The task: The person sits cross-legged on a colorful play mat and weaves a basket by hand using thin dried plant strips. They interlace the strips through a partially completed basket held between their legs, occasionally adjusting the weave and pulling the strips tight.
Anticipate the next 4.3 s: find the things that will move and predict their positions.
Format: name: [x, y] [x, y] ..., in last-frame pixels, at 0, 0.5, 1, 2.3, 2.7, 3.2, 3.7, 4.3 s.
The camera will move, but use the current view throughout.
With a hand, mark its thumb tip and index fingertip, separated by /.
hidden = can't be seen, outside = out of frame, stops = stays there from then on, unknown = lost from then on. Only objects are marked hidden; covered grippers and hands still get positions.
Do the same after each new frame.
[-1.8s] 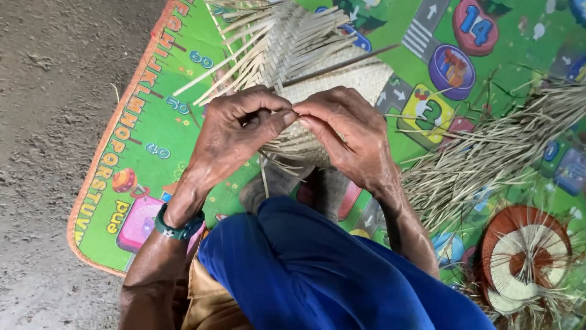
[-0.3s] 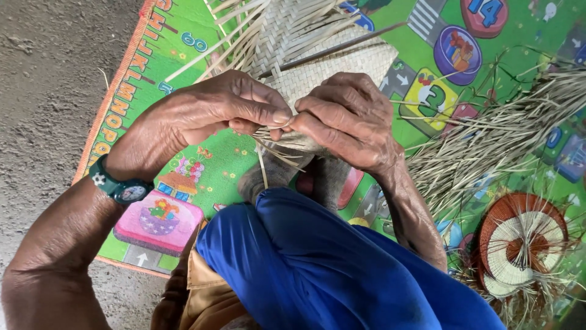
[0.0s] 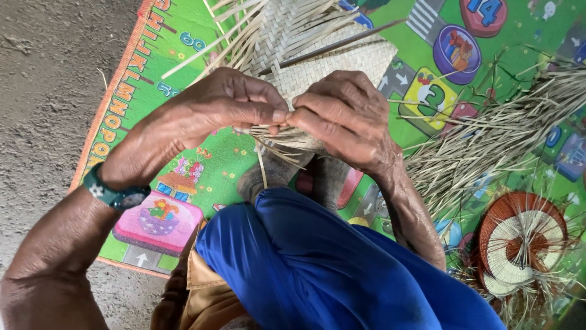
partly woven straw basket: [307, 64] [309, 68] [306, 69] [293, 82] [286, 81] [283, 82] [296, 75] [296, 77]
thin brown weaving stick: [334, 46] [334, 46] [334, 46] [323, 54] [310, 56] [310, 61] [330, 57] [332, 53]
left hand: [284, 117]/[283, 124] [289, 103]/[289, 105] [287, 114]/[289, 120] [264, 85]/[262, 88] [253, 72]/[251, 77] [256, 78]/[252, 83] [270, 64]/[262, 75] [267, 67]/[262, 72]
right hand: [291, 115]/[289, 109] [297, 108]/[299, 99] [294, 114]/[295, 120] [318, 41]/[328, 37] [311, 44]/[307, 48] [297, 61]/[313, 52] [299, 64]/[340, 50] [304, 63]/[342, 45]

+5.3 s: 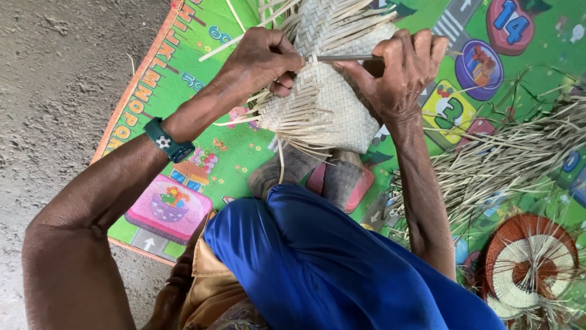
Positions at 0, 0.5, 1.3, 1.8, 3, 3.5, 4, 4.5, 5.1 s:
partly woven straw basket: [328, 75] [332, 73] [337, 67] [337, 68] [335, 67] [337, 79] [337, 80] [335, 84] [340, 82]
thin brown weaving stick: [371, 58] [383, 61] [388, 62] [395, 63] [387, 68] [367, 75] [378, 71] [396, 57] [429, 44]
left hand: [303, 64]/[295, 67] [312, 57]/[304, 58] [322, 55]/[305, 48] [312, 52]/[312, 44] [310, 33]/[293, 29] [331, 65]/[311, 78] [336, 73]/[314, 78] [332, 77]/[301, 77] [337, 76]/[306, 85]
right hand: [333, 68]/[381, 56] [343, 67]/[389, 65] [346, 69]/[392, 62] [376, 61]/[401, 72] [355, 64]/[387, 73] [355, 74]/[356, 56] [354, 70]/[355, 66] [399, 58]/[397, 60] [428, 49]/[430, 48]

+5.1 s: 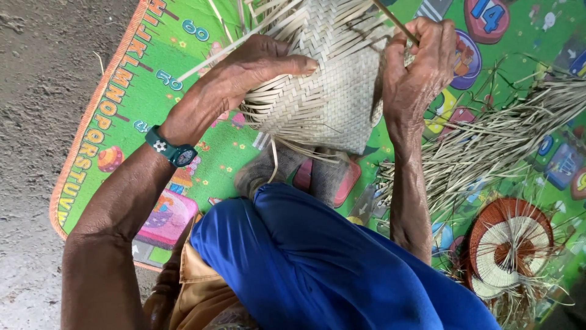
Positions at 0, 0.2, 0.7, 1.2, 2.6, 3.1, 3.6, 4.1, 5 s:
partly woven straw basket: [320, 75] [321, 75] [316, 77] [318, 79] [335, 81] [328, 81] [320, 79] [327, 71] [330, 71]
thin brown weaving stick: [407, 34] [410, 35] [371, 56] [391, 68] [408, 63] [394, 66] [380, 59] [388, 59] [416, 55]
left hand: [317, 69]/[285, 79] [315, 67]/[276, 72] [315, 64]/[292, 66] [292, 76]/[311, 62] [329, 72]/[303, 73] [324, 60]/[314, 69] [294, 74]/[298, 52] [307, 76]/[321, 54] [309, 67]/[310, 70]
right hand: [407, 38]/[409, 38] [407, 37]/[410, 37] [366, 52]/[367, 41] [378, 57]/[368, 61] [374, 68]/[370, 67] [354, 66]/[355, 70] [345, 58]/[344, 63] [352, 61]/[352, 61] [366, 56]/[372, 51]

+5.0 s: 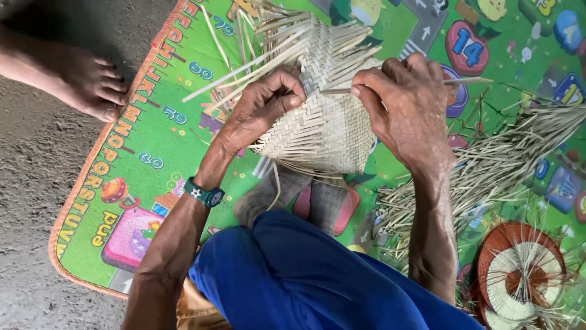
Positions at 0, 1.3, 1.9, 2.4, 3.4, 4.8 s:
partly woven straw basket: [320, 101] [341, 103] [330, 99] [328, 100] [320, 98] [310, 98]
thin brown weaving stick: [398, 85] [407, 82] [381, 84] [382, 87] [371, 88] [360, 89]
left hand: [301, 97]/[302, 100] [316, 98]/[318, 95] [301, 90]/[308, 88] [314, 102]/[311, 92] [291, 102]/[286, 100] [279, 109]/[278, 105]
right hand: [353, 87]/[358, 82] [361, 94]/[360, 94] [341, 95]/[346, 87] [340, 94]/[348, 87] [323, 95]/[329, 91] [309, 102]/[321, 96]

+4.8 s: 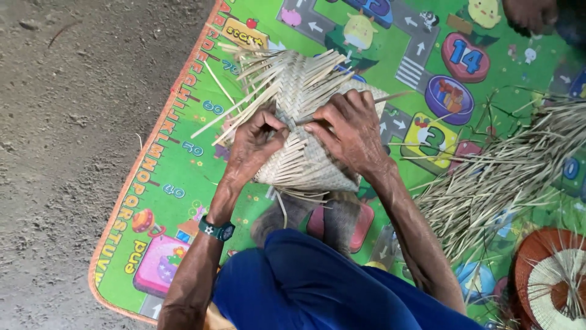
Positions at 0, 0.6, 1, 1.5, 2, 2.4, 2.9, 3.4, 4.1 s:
partly woven straw basket: [309, 121] [315, 122] [315, 121] [313, 124] [315, 125] [344, 85] [343, 83] [354, 80] [356, 79]
thin brown weaving stick: [353, 109] [346, 111] [351, 111] [353, 114] [367, 112] [455, 75] [349, 167] [335, 177] [330, 171]
left hand: [284, 134]/[282, 131] [287, 136]/[286, 129] [291, 131]/[284, 126] [290, 137]/[286, 120] [301, 134]/[289, 140] [327, 86]/[304, 103] [325, 118]/[325, 113] [333, 100]/[322, 124] [342, 103]/[328, 129]
right hand: [308, 126]/[317, 119] [308, 124]/[320, 117] [311, 126]/[322, 118] [311, 127]/[322, 121] [317, 128]/[332, 121] [409, 79]/[433, 76] [350, 143]/[342, 145] [338, 146]/[330, 146] [334, 139]/[326, 141]

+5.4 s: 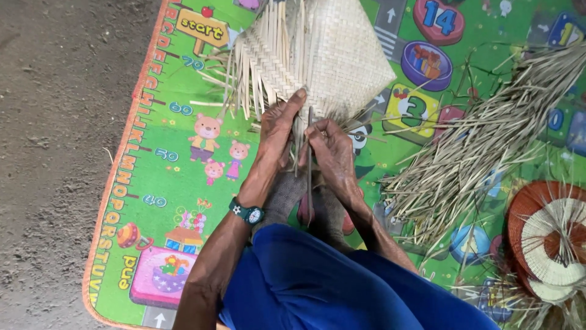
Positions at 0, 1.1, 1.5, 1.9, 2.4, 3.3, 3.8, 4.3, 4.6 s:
partly woven straw basket: [316, 62] [319, 64] [327, 63] [322, 80] [316, 89] [301, 87] [301, 96] stops
thin brown weaving stick: [309, 163] [307, 166] [310, 162] [334, 179] [346, 147] [345, 143] [351, 148] stops
left hand: [313, 90]/[304, 123] [303, 99]/[295, 119] [316, 109]/[309, 125] [298, 106]/[295, 113] [295, 133]/[279, 106] [252, 108]/[263, 99] [260, 105]/[273, 94] [264, 98]/[274, 94] [265, 100]/[257, 92]
right hand: [307, 130]/[301, 132] [309, 126]/[300, 129] [319, 125]/[309, 127] [314, 155]/[308, 158] [346, 127]/[334, 129] [350, 127]/[339, 129] [357, 127]/[348, 128] stops

